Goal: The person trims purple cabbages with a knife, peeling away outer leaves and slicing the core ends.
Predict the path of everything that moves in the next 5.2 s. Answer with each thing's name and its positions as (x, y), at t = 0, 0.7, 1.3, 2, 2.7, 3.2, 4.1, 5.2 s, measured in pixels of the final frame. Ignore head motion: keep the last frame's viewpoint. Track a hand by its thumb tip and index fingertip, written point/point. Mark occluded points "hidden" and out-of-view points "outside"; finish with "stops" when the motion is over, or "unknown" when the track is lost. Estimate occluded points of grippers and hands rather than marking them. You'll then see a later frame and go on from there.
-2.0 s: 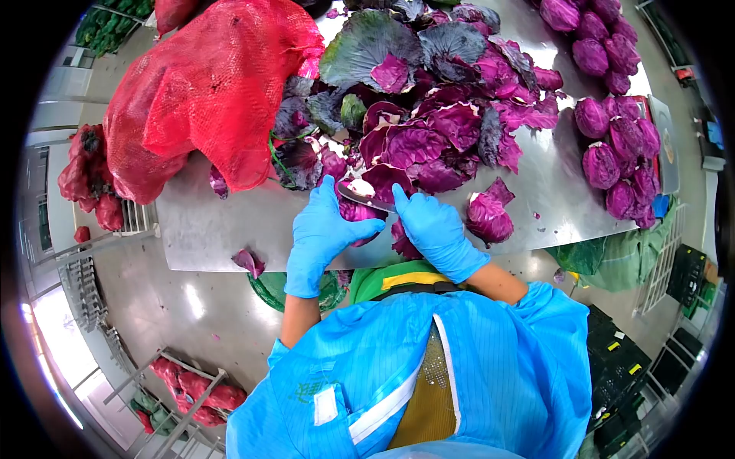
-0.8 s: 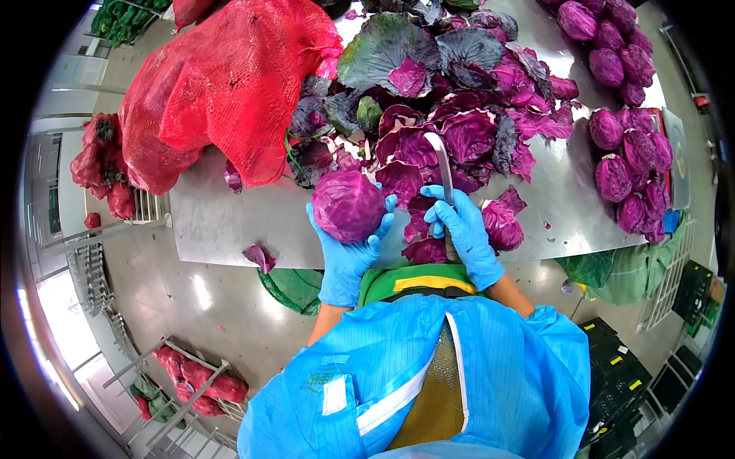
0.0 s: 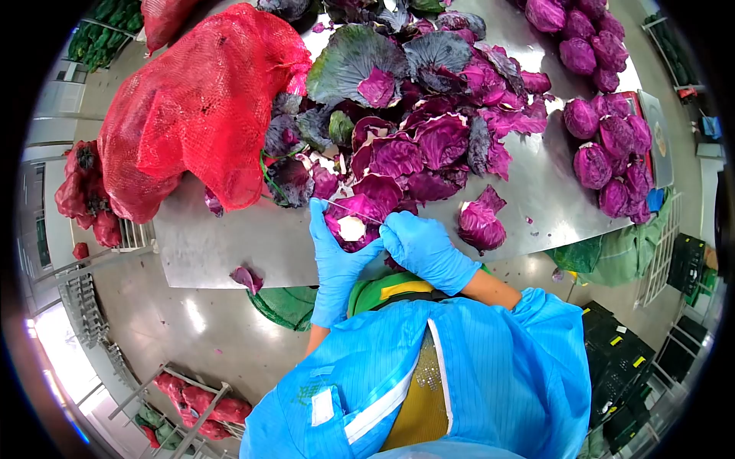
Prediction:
purple cabbage head: (353, 223) (355, 221) (357, 217) (369, 225) (351, 231) (355, 222) (350, 233) (348, 235)
curved knife: (365, 216) (363, 214) (372, 200) (370, 178) hidden hidden (338, 200) (324, 200)
left hand: (384, 242)/(312, 200) (384, 236)/(319, 200) (389, 233)/(320, 200) (397, 243)/(329, 205) (370, 262)/(318, 208) (376, 241)/(326, 196) (344, 238)/(322, 204) (343, 244)/(325, 201)
right hand: (383, 231)/(392, 228) (383, 231)/(392, 227) (390, 213)/(397, 213) (388, 203)/(392, 193) (387, 215)/(389, 172) (371, 223)/(372, 191) (358, 232)/(353, 192) (345, 237)/(343, 207)

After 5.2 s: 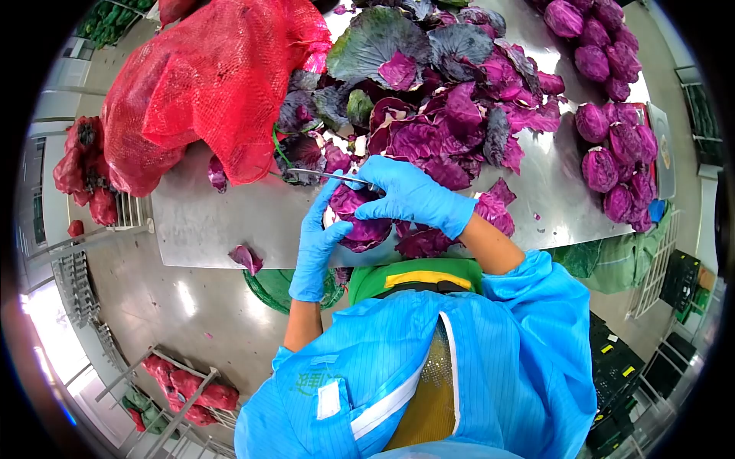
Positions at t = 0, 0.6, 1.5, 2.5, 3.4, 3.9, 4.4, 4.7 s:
purple cabbage head: (359, 216) (361, 218) (355, 203) (372, 209) (378, 211) (374, 223) (364, 211) (375, 208)
curved knife: (339, 177) (367, 191) (369, 182) (378, 203) (405, 157) (377, 197) (445, 119) (413, 190)
left hand: (355, 224)/(338, 179) (376, 229)/(330, 190) (368, 225)/(317, 186) (394, 230)/(339, 185) (400, 227)/(340, 189) (389, 254)/(356, 180) (388, 245)/(322, 188) (393, 237)/(343, 169)
right hand: (359, 216)/(357, 186) (390, 215)/(386, 189) (388, 209)/(386, 195) (395, 222)/(406, 220) (408, 192)/(414, 194) (391, 209)/(392, 185) (440, 157)/(439, 156) (424, 221)/(421, 220)

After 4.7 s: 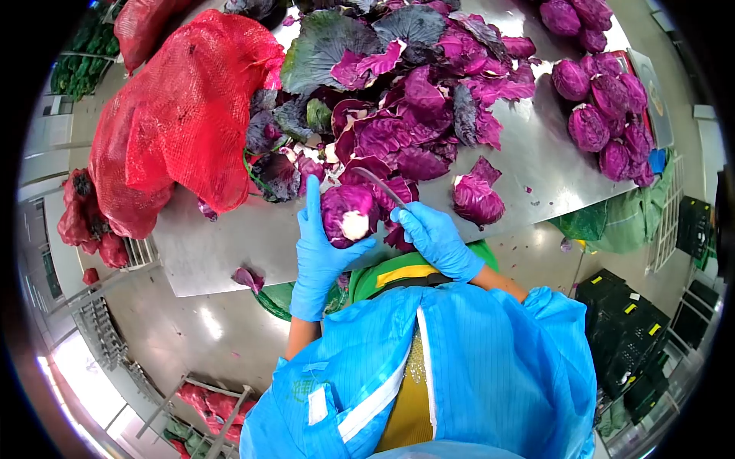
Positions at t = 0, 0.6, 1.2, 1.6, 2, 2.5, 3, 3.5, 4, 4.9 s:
purple cabbage head: (349, 213) (346, 210) (352, 206) (336, 209) (340, 205) (341, 203) (339, 203) (345, 206) (343, 214) (330, 210)
curved knife: (385, 188) (355, 208) (356, 185) (387, 171) (348, 199) (347, 198) (347, 187) (353, 176) (360, 163) (339, 166)
left hand: (373, 238)/(311, 182) (365, 215)/(328, 185) (374, 213)/(334, 182) (360, 225)/(304, 191) (366, 219)/(303, 190) (372, 217)/(306, 190) (370, 213)/(306, 194) (375, 216)/(306, 199) (370, 226)/(298, 205) (354, 232)/(304, 193)
right hand: (400, 218)/(399, 217) (394, 218)/(386, 192) (390, 183)/(390, 177) (394, 196)/(394, 185) (365, 212)/(378, 211) (371, 211)/(377, 205) (369, 204)/(375, 204) (382, 181)/(389, 180) (369, 190)/(377, 154) (347, 210)/(352, 187)

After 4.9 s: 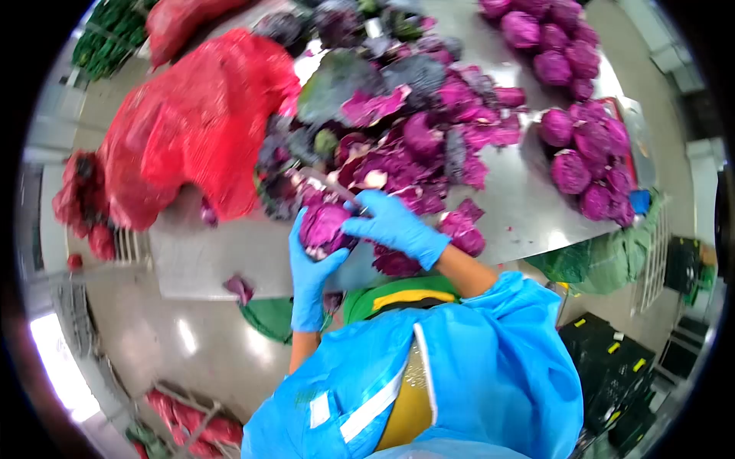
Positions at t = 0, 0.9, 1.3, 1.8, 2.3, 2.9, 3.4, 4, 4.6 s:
purple cabbage head: (327, 229) (336, 220) (321, 223) (324, 216) (326, 218) (312, 220) (312, 223) (305, 227) (297, 237)
curved knife: (340, 190) (340, 206) (352, 160) (332, 183) (331, 191) (331, 200) (316, 208) (311, 205) (304, 217)
left hand: (346, 252)/(305, 212) (352, 233)/(312, 206) (316, 227)/(304, 204) (333, 231)/(308, 192) (332, 241)/(311, 193) (324, 240)/(290, 195) (326, 242)/(288, 201) (325, 246)/(276, 207) (306, 254)/(277, 217)
right hand: (343, 229)/(349, 211) (362, 220)/(364, 207) (370, 197)/(372, 168) (338, 215)/(335, 189) (357, 175)/(351, 163) (329, 230)/(335, 202) (334, 214)/(330, 188) (314, 239)/(314, 202) (372, 209)/(381, 182)

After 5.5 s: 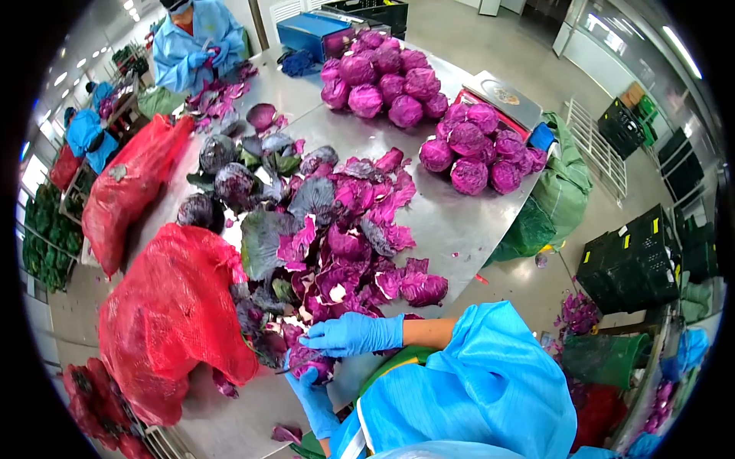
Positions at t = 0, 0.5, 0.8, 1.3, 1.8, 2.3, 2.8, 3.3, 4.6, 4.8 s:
purple cabbage head: (310, 360) (324, 366) (330, 367) (328, 369) (322, 367) (313, 382) (315, 365) (311, 371) stops
curved knife: (299, 366) (316, 319) (312, 342) (316, 342) (323, 349) (329, 266) hidden hidden (303, 333) (295, 343)
left hand: (313, 371)/(295, 347) (315, 378)/(311, 350) (317, 378)/(317, 352) (329, 387)/(306, 354) (344, 376)/(298, 355) (331, 389)/(287, 373) (337, 370)/(290, 356) (328, 378)/(286, 366) (319, 374)/(277, 363) (320, 376)/(280, 361)
right hand: (326, 354)/(311, 345) (329, 345)/(307, 321) (337, 361)/(312, 342) (337, 354)/(324, 341) (336, 354)/(323, 344) (347, 286)/(333, 270) (327, 366)/(308, 345) (333, 325)/(318, 297) (318, 366)/(302, 340) (319, 366)/(294, 340)

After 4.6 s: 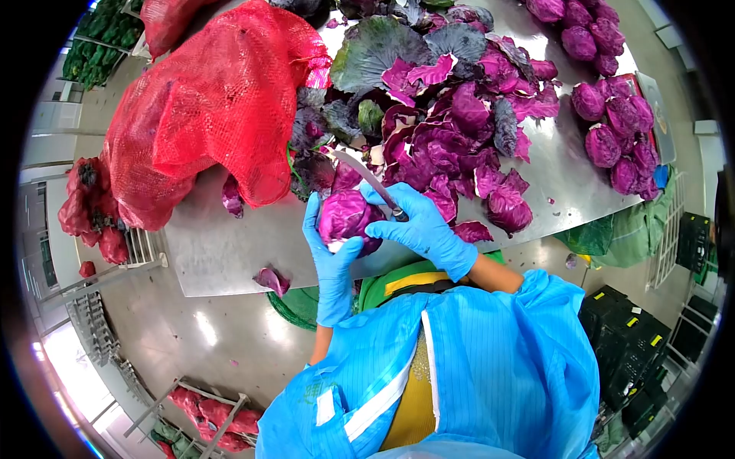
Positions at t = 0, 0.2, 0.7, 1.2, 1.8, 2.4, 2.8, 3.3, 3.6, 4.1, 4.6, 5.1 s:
purple cabbage head: (350, 221) (354, 225) (352, 226) (359, 227) (357, 205) (355, 204) (355, 202) (358, 214) (364, 217) (370, 218) (344, 233) (370, 219)
curved knife: (373, 181) (360, 189) (364, 236) (435, 120) (366, 205) (360, 199) (361, 191) (365, 192) (367, 193) (379, 155) (422, 167) hidden
left hand: (364, 240)/(315, 200) (367, 245)/(322, 200) (375, 248)/(323, 197) (378, 247)/(331, 200) (380, 224)/(323, 192) (376, 223)/(327, 188) (380, 219)/(324, 188) (382, 231)/(324, 194) (386, 237)/(325, 197) (388, 243)/(334, 196) (348, 262)/(324, 205) (372, 253)/(345, 185)
right hand: (369, 231)/(366, 188) (374, 232)/(360, 184) (385, 227)/(367, 194) (430, 159)/(424, 153) (386, 222)/(391, 218) (382, 212)/(390, 207) (384, 203)/(390, 201) (389, 193)/(402, 155) (376, 220)/(383, 164) (397, 183)/(393, 153) (409, 210)/(410, 190) (394, 220)/(398, 172)

